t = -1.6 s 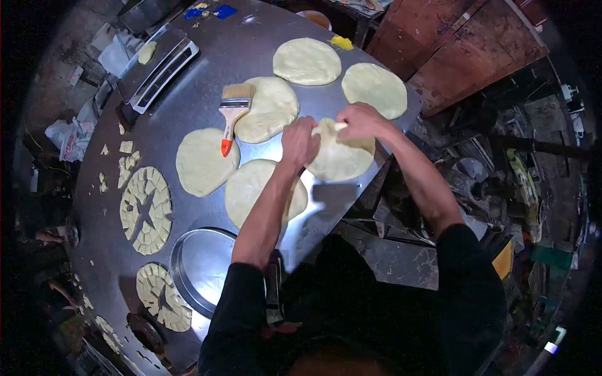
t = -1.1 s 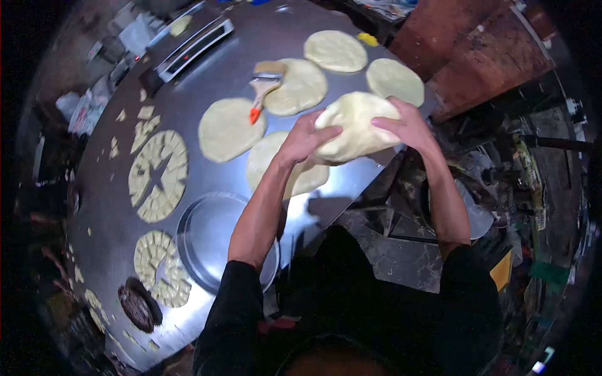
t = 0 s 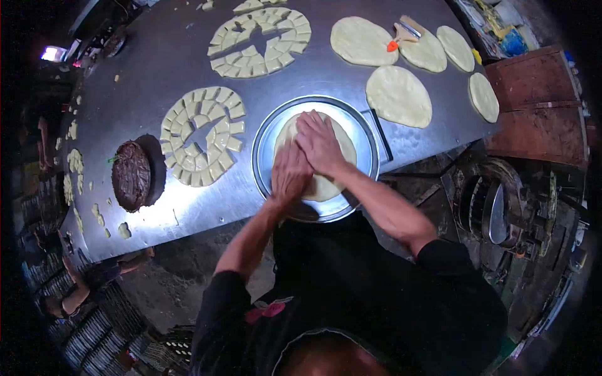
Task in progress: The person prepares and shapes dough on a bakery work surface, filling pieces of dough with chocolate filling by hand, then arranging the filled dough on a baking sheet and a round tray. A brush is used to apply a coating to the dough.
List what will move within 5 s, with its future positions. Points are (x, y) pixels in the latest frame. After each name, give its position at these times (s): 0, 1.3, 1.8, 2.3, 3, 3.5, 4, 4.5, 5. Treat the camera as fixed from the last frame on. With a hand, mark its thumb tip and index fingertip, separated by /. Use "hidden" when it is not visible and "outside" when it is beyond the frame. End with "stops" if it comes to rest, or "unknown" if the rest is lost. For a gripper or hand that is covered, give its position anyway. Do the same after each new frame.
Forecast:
flat round dough sheet: (316, 158) (323, 156) (324, 153) (323, 156) (325, 163) (329, 165) (330, 170) (334, 162) (323, 157)
round metal pan with handle: (315, 159) (325, 155) (324, 155) (324, 160) (327, 164) (330, 165) (331, 170) (335, 163) (323, 157)
left hand: (313, 177)/(303, 158) (321, 162)/(309, 135) (314, 154)/(302, 128) (312, 151)/(305, 127) (316, 152)/(310, 130) (321, 158)/(310, 133) (321, 158)/(314, 134) (282, 125)/(280, 118) (271, 130)/(273, 116)
right hand: (298, 143)/(300, 123) (333, 132)/(337, 114) (326, 124)/(329, 108) (326, 137)/(336, 116) (338, 133)/(346, 115) (331, 133)/(332, 114) (338, 136)/(337, 119) (299, 144)/(304, 120) (302, 135)/(306, 111)

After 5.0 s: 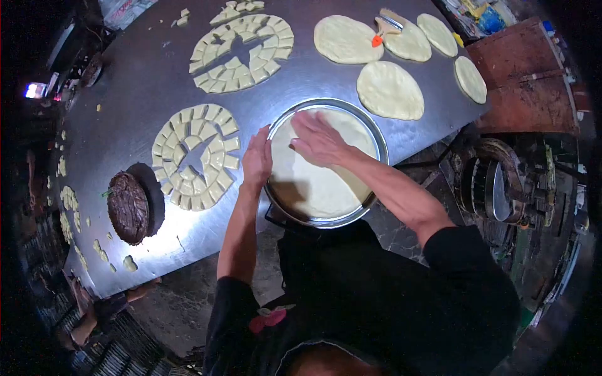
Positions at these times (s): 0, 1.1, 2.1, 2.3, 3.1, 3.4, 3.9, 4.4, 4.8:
flat round dough sheet: (324, 163) (323, 161) (327, 180) (334, 181) (333, 156) (326, 164) (324, 162) (322, 165) (325, 159)
round metal pan with handle: (325, 164) (323, 160) (328, 181) (334, 182) (333, 157) (326, 164) (325, 163) (323, 165) (325, 159)
left hand: (267, 142)/(267, 128) (308, 146)/(295, 123) (310, 171)/(299, 148) (326, 161)/(325, 136) (283, 112)/(274, 100) (276, 126)/(270, 108) (274, 150)/(270, 128) (319, 143)/(313, 120) (263, 139)/(262, 133)
right hand: (300, 144)/(301, 118) (313, 139)/(325, 115) (324, 154)/(320, 133) (333, 158)/(336, 133) (297, 143)/(300, 117) (287, 186)/(277, 163) (301, 134)/(303, 116) (330, 140)/(335, 117) (281, 144)/(288, 117)

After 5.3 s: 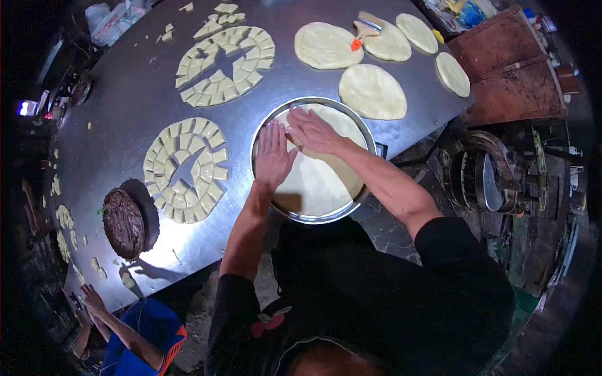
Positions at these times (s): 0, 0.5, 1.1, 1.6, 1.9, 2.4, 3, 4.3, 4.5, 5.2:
flat round dough sheet: (312, 161) (309, 159) (305, 159) (321, 180) (317, 177) (307, 181) (320, 173) (325, 171) (377, 196) (451, 207)
round metal pan with handle: (313, 161) (308, 160) (304, 161) (321, 180) (315, 178) (305, 182) (318, 173) (320, 171) (370, 194) (443, 204)
left hand: (292, 146)/(281, 126) (300, 146)/(288, 123) (253, 134)/(252, 125) (267, 162)/(260, 147) (307, 156)/(299, 131) (291, 164)/(278, 141) (269, 137)/(264, 119) (272, 213)/(265, 201) (331, 224)/(330, 217) (431, 218)/(427, 209)
right hand: (293, 138)/(292, 119) (307, 130)/(312, 113) (282, 135)/(288, 115) (297, 152)/(300, 129) (322, 158)/(331, 131) (314, 161)/(316, 134) (295, 169)/(297, 140) (368, 192)/(362, 192) (410, 217)/(403, 215) (459, 237)/(452, 230)

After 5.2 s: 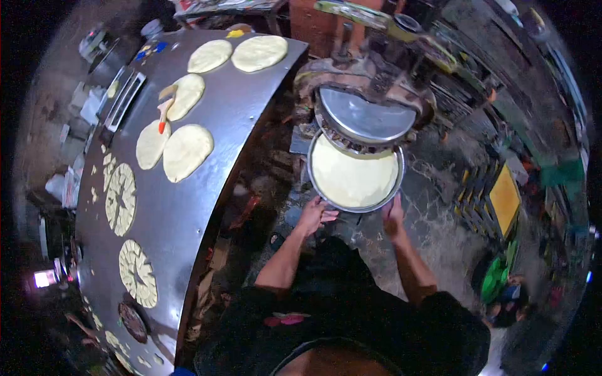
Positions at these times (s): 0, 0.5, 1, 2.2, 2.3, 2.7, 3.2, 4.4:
round metal pan with handle: (356, 171) (344, 139) hidden hidden hidden hidden hidden hidden
small dough piece: hidden hidden (142, 281) (139, 292) (138, 295) (137, 314) (132, 318) (134, 327)
left hand: (327, 203)/(325, 195) (262, 238)/(260, 231) (137, 277)/(135, 272) (141, 294)/(141, 293) (139, 297)/(140, 295) (135, 317)/(133, 313) (145, 329)/(139, 327) (140, 333)/(137, 328)
right hand: (397, 193)/(384, 192) (397, 161)/(376, 165) (265, 234)/(268, 231) (137, 292)/(135, 288) (137, 297)/(135, 294) (134, 312)/(132, 307) (133, 322)/(128, 315) (127, 324)/(130, 326)

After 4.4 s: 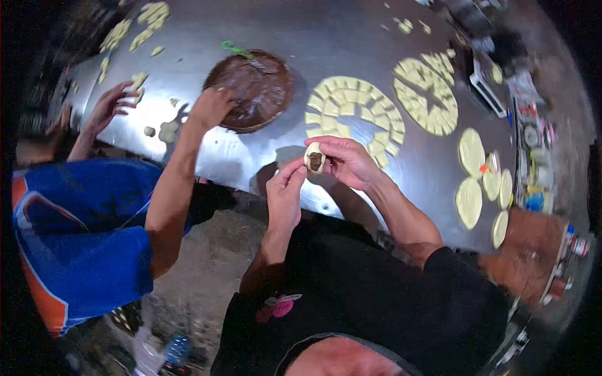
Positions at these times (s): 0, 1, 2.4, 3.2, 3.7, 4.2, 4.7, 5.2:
small dough piece: (314, 158) (383, 195) (406, 187) (408, 186) (407, 201) (409, 197) hidden hidden
small dough piece: (381, 160) (381, 160) (381, 160) (381, 160) (381, 160) (381, 160) (384, 157) (350, 190)
left hand: (301, 167)/(305, 157) (382, 191)/(387, 186) (408, 192)/(406, 178) (402, 187)/(398, 184) (397, 211)/(395, 202) (410, 195)/(407, 191) (384, 162)/(384, 157) (355, 189)/(353, 182)
right hand: (323, 144)/(307, 142) (399, 194)/(397, 187) (422, 199)/(426, 193) (413, 195)/(416, 194) (410, 203)/(409, 200) (420, 195)/(415, 190) (410, 187)/(411, 186) (413, 198)/(413, 196)

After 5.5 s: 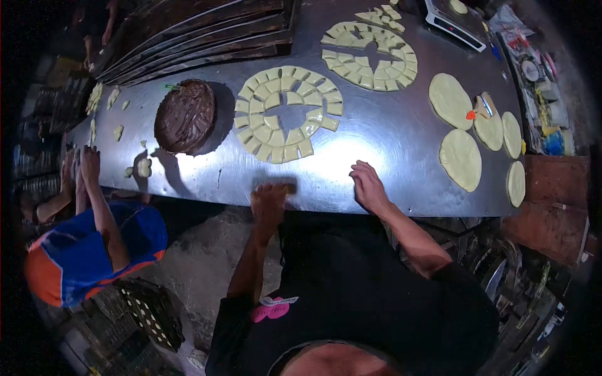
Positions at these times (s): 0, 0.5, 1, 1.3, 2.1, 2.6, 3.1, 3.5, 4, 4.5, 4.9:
small dough piece: (283, 179) (270, 180) (315, 162) (270, 145) (195, 125) (220, 146) (279, 161) (266, 158) (255, 145) (304, 165) (291, 155)
left hand: (282, 191)/(281, 187) (270, 178)/(269, 172) (305, 160)/(304, 150) (265, 157)/(261, 145) (193, 156)/(197, 150) (207, 157)/(209, 149) (274, 166)/(271, 156) (257, 163)/(262, 151) (245, 150)/(251, 135) (299, 162)/(305, 146) (287, 158)/(291, 142)
right hand: (355, 174)/(355, 168) (369, 151)/(374, 135) (323, 162)/(321, 154) (272, 138)/(273, 128) (199, 126)/(192, 128) (216, 142)/(206, 138) (286, 164)/(276, 150) (268, 157)/(264, 150) (252, 144)/(252, 138) (309, 160)/(307, 154) (300, 159)/(297, 151)

